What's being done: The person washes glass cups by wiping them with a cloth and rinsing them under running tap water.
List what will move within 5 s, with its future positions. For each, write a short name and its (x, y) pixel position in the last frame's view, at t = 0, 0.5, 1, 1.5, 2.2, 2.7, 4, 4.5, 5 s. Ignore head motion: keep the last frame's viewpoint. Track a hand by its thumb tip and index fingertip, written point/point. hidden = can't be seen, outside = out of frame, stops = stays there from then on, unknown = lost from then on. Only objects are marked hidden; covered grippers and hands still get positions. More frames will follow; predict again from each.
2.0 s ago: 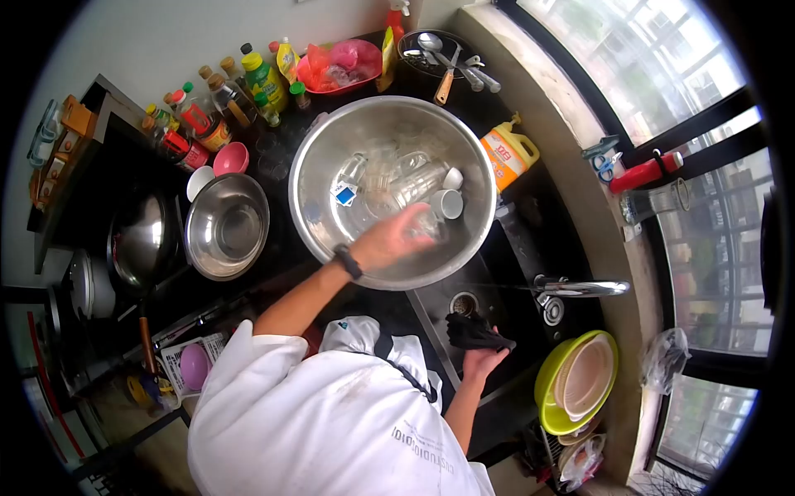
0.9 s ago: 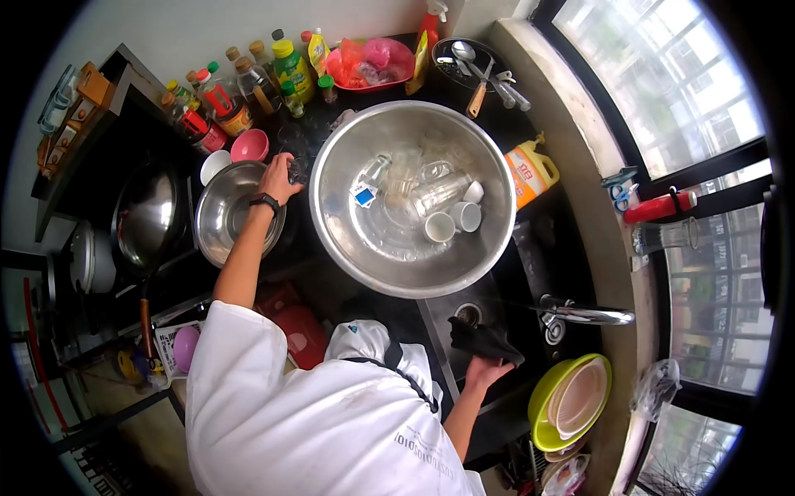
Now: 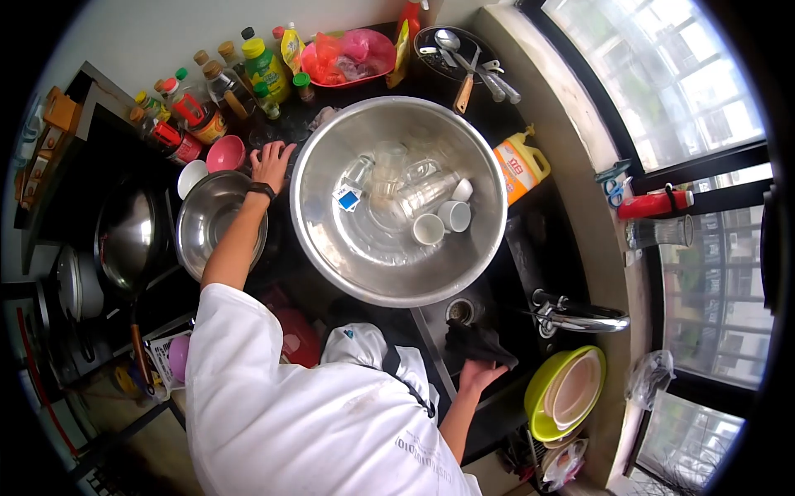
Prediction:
clear glass cup: (358, 171) (363, 168) (352, 171) (489, 277) (503, 309) (501, 303) (493, 298) (499, 295) (500, 303)
dark cleaning cloth: (477, 346) (475, 340) (482, 351) (476, 338) (499, 340) (496, 310) (497, 309) (498, 317) (489, 320)
left hand: (282, 172)/(292, 145) (365, 177)/(363, 151) (364, 182)/(348, 157) (503, 275)/(489, 260) (500, 330)/(521, 303) (502, 316)/(521, 301) (492, 307)/(519, 296) (499, 314)/(518, 293) (494, 317)/(522, 303)
right hand: (513, 364)/(498, 336) (511, 361)/(497, 334) (511, 371)/(498, 343) (511, 362)/(498, 333) (523, 359)/(515, 333) (507, 306)/(505, 297) (510, 301)/(511, 296) (508, 320)/(506, 307) (501, 318)/(501, 308)

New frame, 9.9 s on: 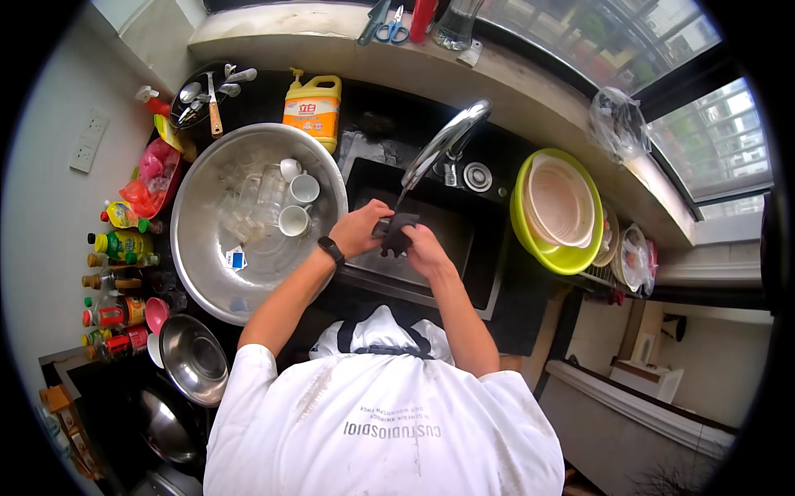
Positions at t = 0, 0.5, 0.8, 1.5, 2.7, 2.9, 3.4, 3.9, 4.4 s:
dark cleaning cloth: (400, 232) (398, 220) (409, 215) (404, 218) (405, 225) (403, 221) (411, 219) (401, 233) (397, 223)
left hand: (386, 239)/(388, 209) (381, 234)/(385, 203) (383, 227)/(386, 193) (381, 228)/(385, 198) (387, 233)/(393, 204) (386, 231)/(392, 203) (388, 229)/(389, 196) (384, 237)/(395, 209) (380, 234)/(386, 207)
right hand: (395, 229)/(388, 224) (392, 212)/(392, 208) (405, 212)/(405, 207) (393, 221)/(398, 211) (412, 216)/(409, 212) (391, 229)/(404, 215) (412, 214)/(407, 211) (405, 215)/(400, 216) (383, 228)/(398, 220)

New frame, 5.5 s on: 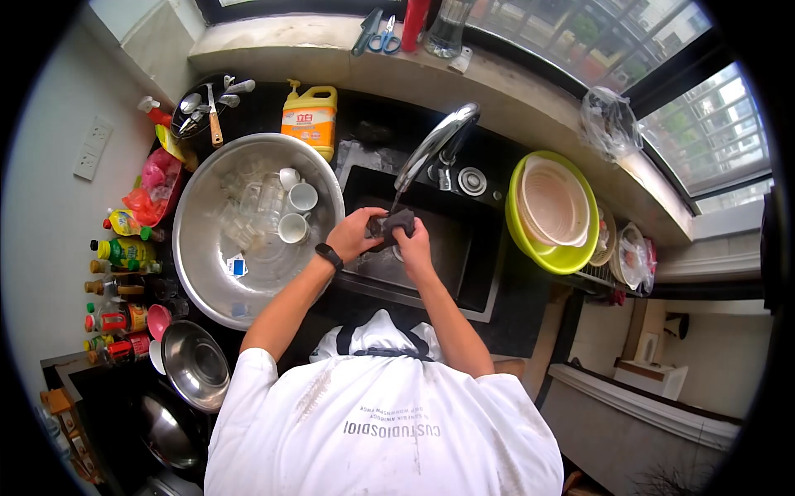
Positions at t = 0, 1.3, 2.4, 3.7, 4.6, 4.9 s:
dark cleaning cloth: (399, 226) (391, 237) (411, 235) (430, 234) (397, 236) (393, 239)
left hand: (381, 240)/(383, 212) (378, 244)/(385, 219) (395, 221)/(396, 211) (392, 245)/(388, 214) (385, 244)/(394, 210) (385, 245)/(394, 213)
right hand: (394, 222)/(398, 218) (383, 239)/(397, 225) (410, 232)/(412, 225) (462, 230)/(439, 215) (385, 261)/(388, 231) (384, 260)/(383, 230)

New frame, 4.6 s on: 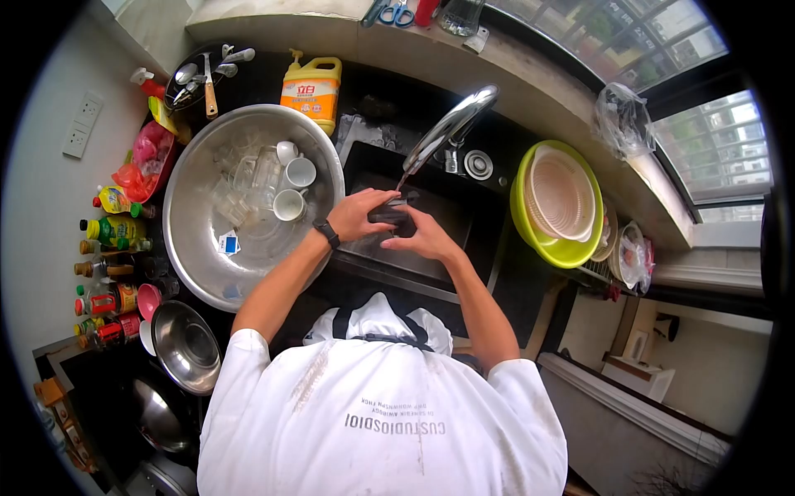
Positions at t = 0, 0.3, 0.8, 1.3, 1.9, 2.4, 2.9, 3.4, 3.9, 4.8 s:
dark cleaning cloth: (400, 219) (396, 222) (393, 222) (389, 213) (395, 211) (397, 214) (390, 234) (396, 214) (398, 214) (404, 229)
right hand: (386, 246)/(391, 213) (386, 245)/(385, 212) (386, 237)/(387, 213) (386, 227)/(380, 201) (395, 225)/(384, 205) (404, 226)/(393, 206) (396, 219)/(387, 208) (395, 226)/(386, 209) (392, 227)/(390, 209) (393, 220)/(388, 218)

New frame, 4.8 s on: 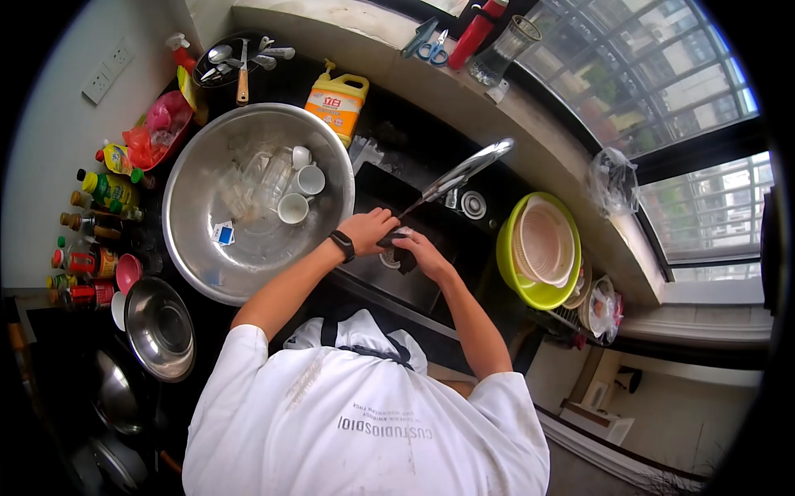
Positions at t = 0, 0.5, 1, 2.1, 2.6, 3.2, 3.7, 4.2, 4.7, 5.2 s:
clear glass cup: (393, 237) (396, 235) (398, 228) (390, 230) (401, 238) (404, 229) (398, 245) (269, 218) (153, 269) (156, 253)
dark cleaning cloth: (402, 252) (402, 240) (392, 251) (433, 275) (424, 281) (422, 284) (415, 281) (397, 252) (389, 242) (396, 249)
left hand: (385, 247)/(395, 222) (388, 250)/(394, 220) (389, 239)/(393, 215) (382, 214)/(392, 227) (392, 221)/(411, 215) (410, 252)/(418, 215) (395, 249)/(405, 242) (297, 230)/(268, 190) (168, 271)/(142, 257) (164, 257)/(157, 238)
right hand: (395, 241)/(389, 238) (391, 245)/(387, 237) (407, 229)/(402, 225) (444, 265)/(437, 263) (438, 267)/(433, 265) (436, 270)/(430, 268) (429, 267)/(425, 265) (412, 233)/(405, 231) (406, 220)/(399, 216) (416, 229)/(409, 225)

